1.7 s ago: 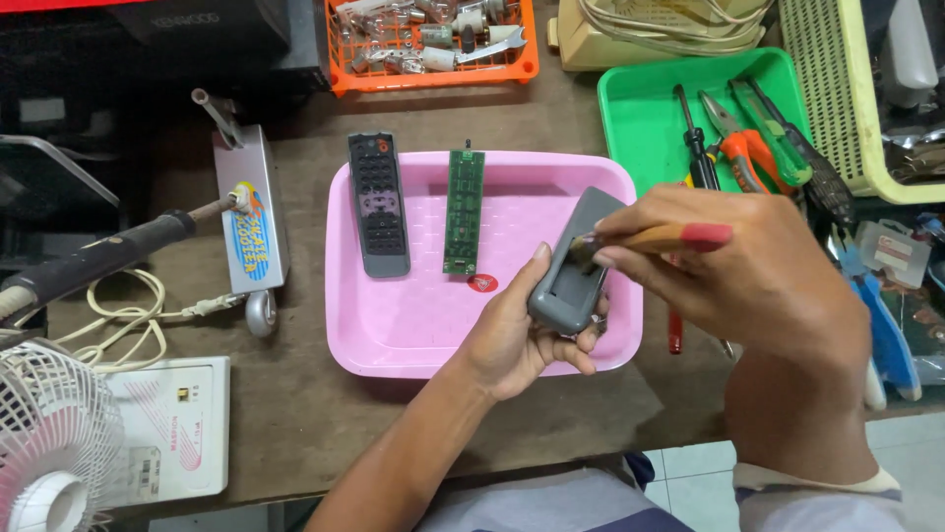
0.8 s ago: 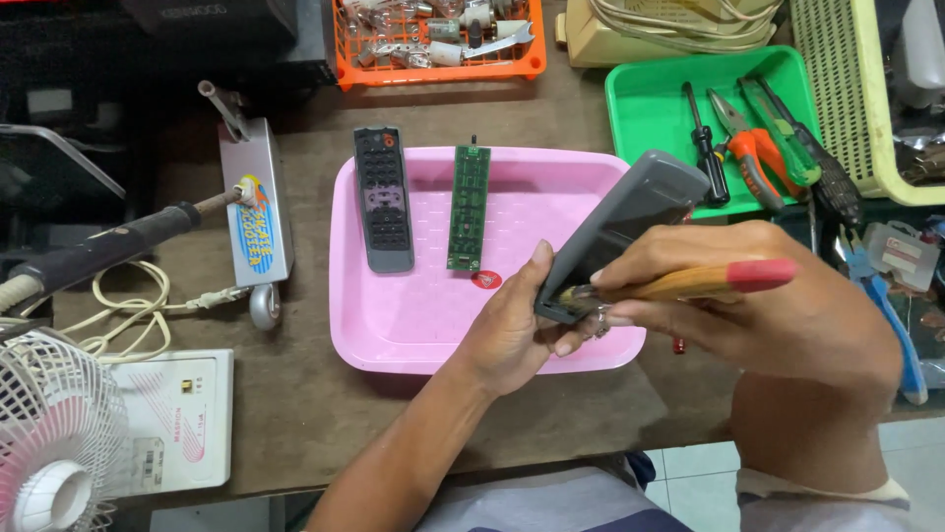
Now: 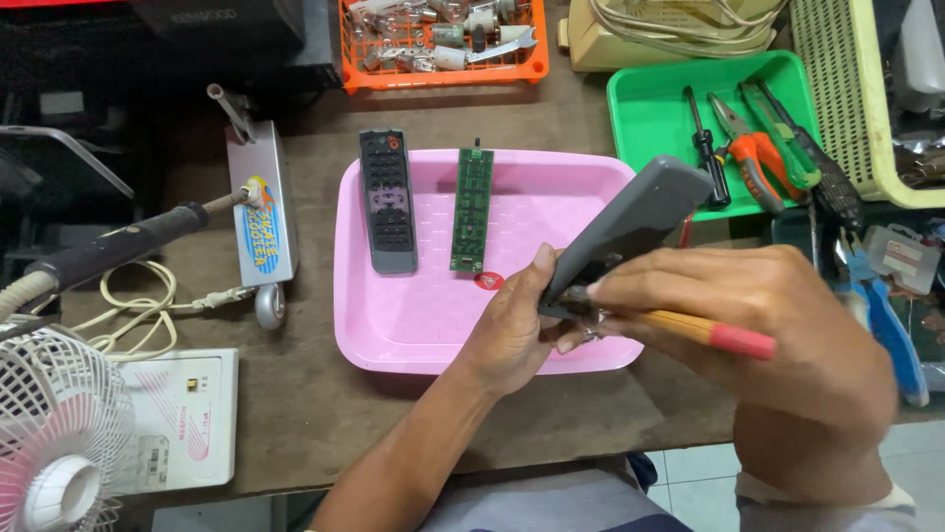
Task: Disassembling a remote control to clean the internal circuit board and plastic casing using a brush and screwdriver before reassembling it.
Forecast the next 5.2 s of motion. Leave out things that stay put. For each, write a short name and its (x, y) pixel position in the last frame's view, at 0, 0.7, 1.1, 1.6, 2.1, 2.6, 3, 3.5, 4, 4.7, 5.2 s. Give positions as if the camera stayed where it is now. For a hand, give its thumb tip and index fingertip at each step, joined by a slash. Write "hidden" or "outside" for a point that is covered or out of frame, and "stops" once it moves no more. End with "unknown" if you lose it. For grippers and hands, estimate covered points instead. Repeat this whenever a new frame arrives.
grey remote back casing: (626, 233) (607, 241) (616, 249) (625, 256) (606, 218) (584, 217) (576, 225) (579, 230) (585, 235) (589, 244) (599, 259)
wooden paintbrush with red tip: (667, 321) (800, 370) (681, 408) (690, 379) (734, 380) (811, 302) (850, 306) (764, 293) (788, 284) (774, 268) (840, 281)
left hand: (549, 244)/(609, 274) (531, 253)/(587, 227) (529, 267)/(592, 233) (539, 272)/(598, 239) (534, 266)/(590, 234) (548, 273)/(594, 240) (562, 288)/(600, 237) (567, 286)/(607, 250) (571, 285)/(612, 249) (571, 291)/(615, 268) (567, 287)/(612, 260)
right hand: (619, 340)/(598, 306) (767, 381)/(696, 332) (660, 404)/(593, 354) (660, 360)/(590, 327) (692, 382)/(633, 340) (738, 323)/(723, 277) (772, 329)/(767, 270) (685, 325)/(675, 278) (693, 307)/(696, 257) (678, 286)/(688, 237) (745, 284)/(765, 227)

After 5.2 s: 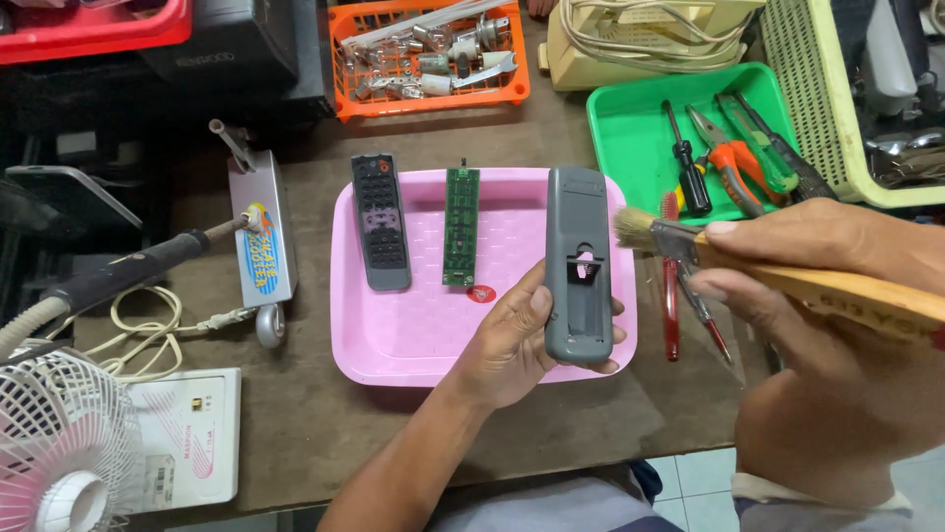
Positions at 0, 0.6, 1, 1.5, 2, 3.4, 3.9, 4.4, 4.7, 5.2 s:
grey remote back casing: (579, 266) (591, 276) (590, 276) (592, 279) (587, 272) (623, 270) (465, 377) (498, 370) (502, 274) (526, 249)
wooden paintbrush with red tip: hidden hidden hidden hidden hidden (667, 422) (598, 469) (616, 496) hidden (486, 347)
left hand: (547, 294)/(593, 267) (560, 308)/(605, 274) (555, 304)/(604, 281) (551, 305)/(603, 282) (548, 297)/(597, 283) (497, 373)/(490, 303) (481, 394)/(495, 348) (466, 374)/(531, 358) (463, 266)/(540, 281) (489, 244)/(565, 252)
right hand: (706, 283)/(719, 228) (695, 291)/(686, 245) (781, 194)/(810, 156) (780, 208)/(807, 172) (720, 223)/(751, 187) (643, 348)/(632, 336) (565, 426)/(546, 410) (662, 367)/(638, 336) (703, 303)/(686, 291) (614, 263)/(614, 259)

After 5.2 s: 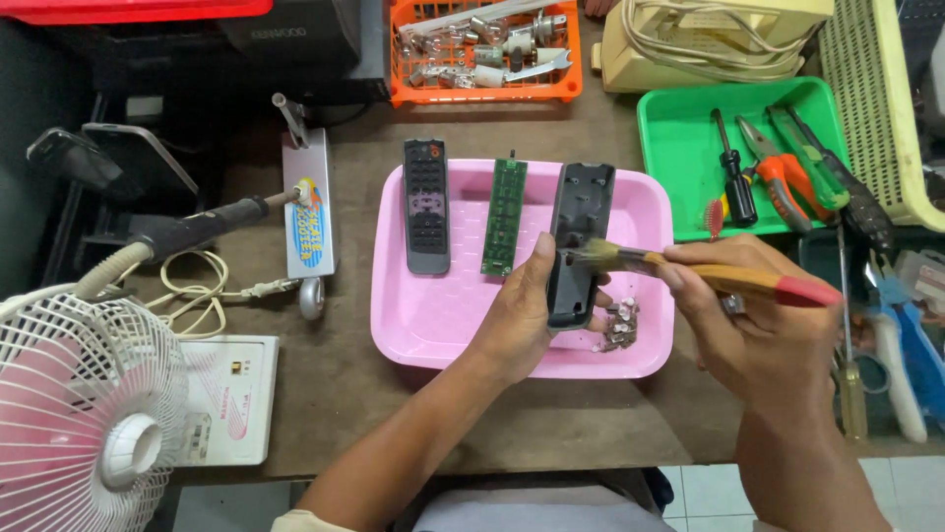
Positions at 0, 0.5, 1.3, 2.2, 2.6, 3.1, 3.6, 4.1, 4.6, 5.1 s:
grey remote back casing: (579, 245) (612, 239) (636, 205) (613, 196) stops
wooden paintbrush with red tip: (706, 275) outside outside (749, 221) stops
green and brown circuit board: (503, 217) (503, 217) (503, 217) (503, 217) (512, 205) (532, 199) (550, 205) (555, 220) (578, 229) (604, 244)
left hand: (543, 238)/(611, 254) (607, 252)/(607, 240) (656, 234)/(597, 181) (540, 227)/(496, 180) (531, 238)/(498, 191) (549, 220)/(521, 184) (538, 213)/(567, 201) (541, 224)/(570, 212) (577, 272)/(572, 209) (608, 274)/(588, 210)
right hand: (670, 266)/(670, 263) (760, 252)/(786, 298) (743, 274)/(762, 304) (754, 294)/(768, 301) (747, 307)/(757, 321) (688, 258)/(687, 264) (607, 207)/(603, 200) (595, 217)/(587, 209) (610, 228)/(598, 218) (642, 232)/(625, 195)

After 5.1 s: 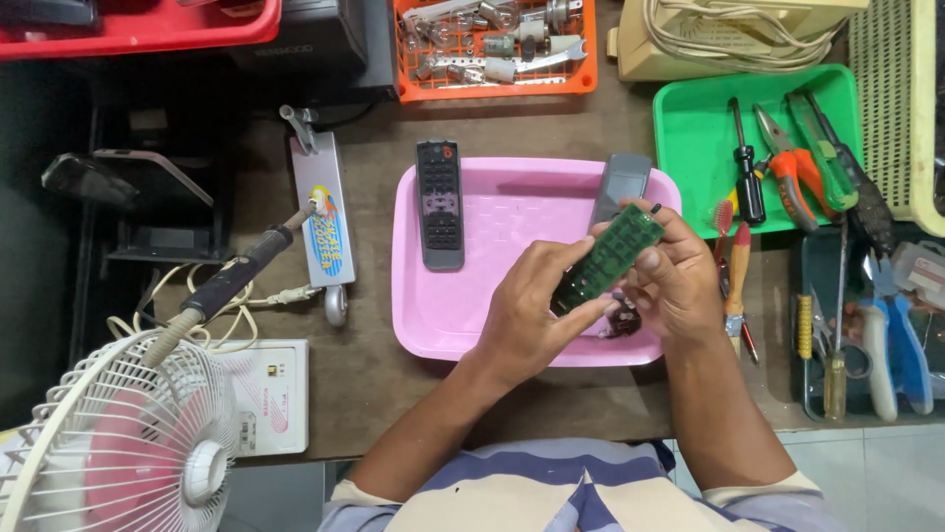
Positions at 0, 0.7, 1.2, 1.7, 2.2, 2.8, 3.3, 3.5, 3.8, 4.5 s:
green and brown circuit board: (607, 262) (652, 289) (647, 285) (631, 277) (609, 264) (543, 234) (540, 237) (539, 235) (537, 229) (601, 261)
clear red tester screwdriver: (744, 325) (744, 325) (744, 325) (744, 325) (744, 325) (744, 325) (744, 325) (744, 325) (749, 307) (728, 268)
left hand: (610, 299)/(592, 239) (511, 241)/(536, 254) (539, 248)/(549, 280) (579, 272)/(592, 289) (614, 317)/(598, 272) (548, 276)/(569, 229) (542, 277)/(567, 232) (545, 272)/(563, 233) (557, 267)/(549, 231) (588, 302)/(578, 253)
right hand: (643, 252)/(628, 208) (693, 248)/(647, 196) (690, 240)/(652, 192) (671, 239)/(636, 192) (631, 253)/(623, 204) (766, 288)/(764, 280) (745, 295)/(743, 286) (738, 297)/(742, 287) (754, 297)/(760, 291) (698, 249)/(693, 236)

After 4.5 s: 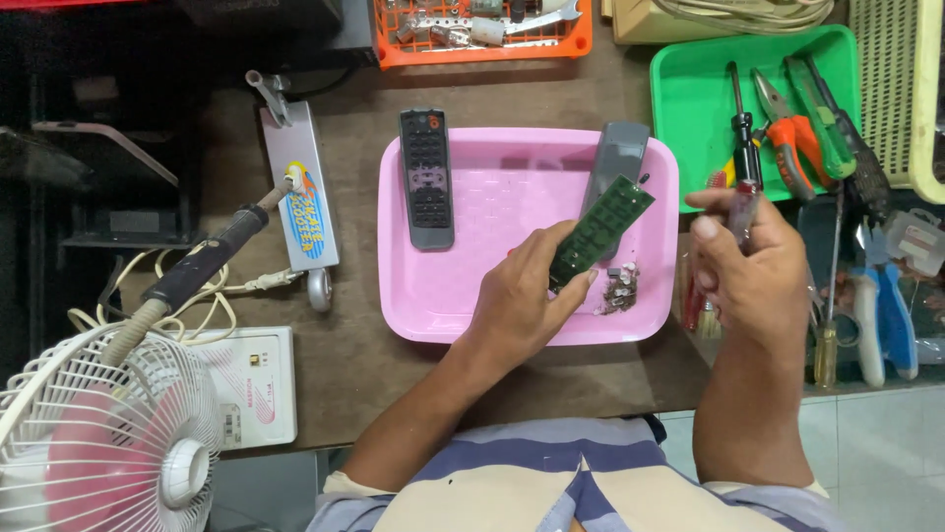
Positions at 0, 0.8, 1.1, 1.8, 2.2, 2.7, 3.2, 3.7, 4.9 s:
green and brown circuit board: (600, 233) (612, 251) (612, 261) (616, 269) (608, 262) (606, 269) (535, 238) stops
clear red tester screwdriver: (738, 236) (716, 227) (707, 233) (709, 241) (705, 248) (689, 251) (718, 276) (655, 310) (639, 303)
left hand: (586, 277)/(575, 225) (589, 326)/(578, 246) (562, 327)/(575, 295) (568, 323)/(582, 321) (568, 322)/(578, 317) (557, 310)/(587, 289) (529, 296)/(565, 257) (529, 296)/(559, 253) (533, 300)/(564, 259)
right hand: (701, 219)/(694, 205) (677, 200)/(673, 196) (671, 200)/(668, 196) (668, 203)/(668, 199) (665, 213)/(655, 201) (645, 220)/(643, 204) (770, 228)/(693, 245) (676, 312)/(657, 290) (658, 305)/(642, 288)

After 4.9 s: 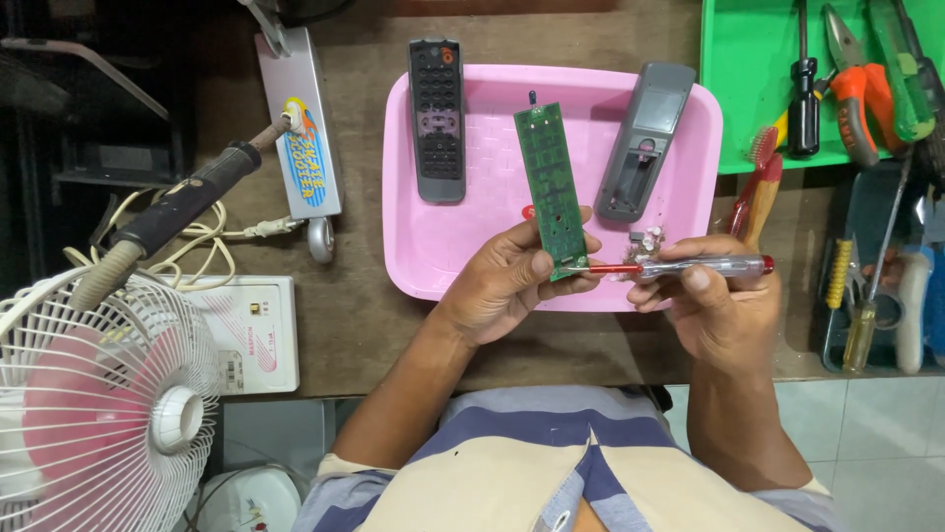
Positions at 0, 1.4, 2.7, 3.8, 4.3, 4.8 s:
green and brown circuit board: (551, 191) (553, 193) (556, 192) (559, 193) (581, 213) (591, 228)
clear red tester screwdriver: (672, 267) (691, 270) (704, 264) (704, 262) (748, 245) (755, 168)
left hand: (547, 259)/(585, 215) (548, 261)/(586, 217) (549, 259)/(587, 218) (553, 261)/(588, 222) (559, 276)/(594, 240) (565, 293)/(598, 233)
right hand: (687, 272)/(670, 251) (706, 272)/(691, 257) (716, 268)/(704, 250) (717, 264)/(707, 247) (762, 247)/(748, 226) (827, 160)/(772, 161)

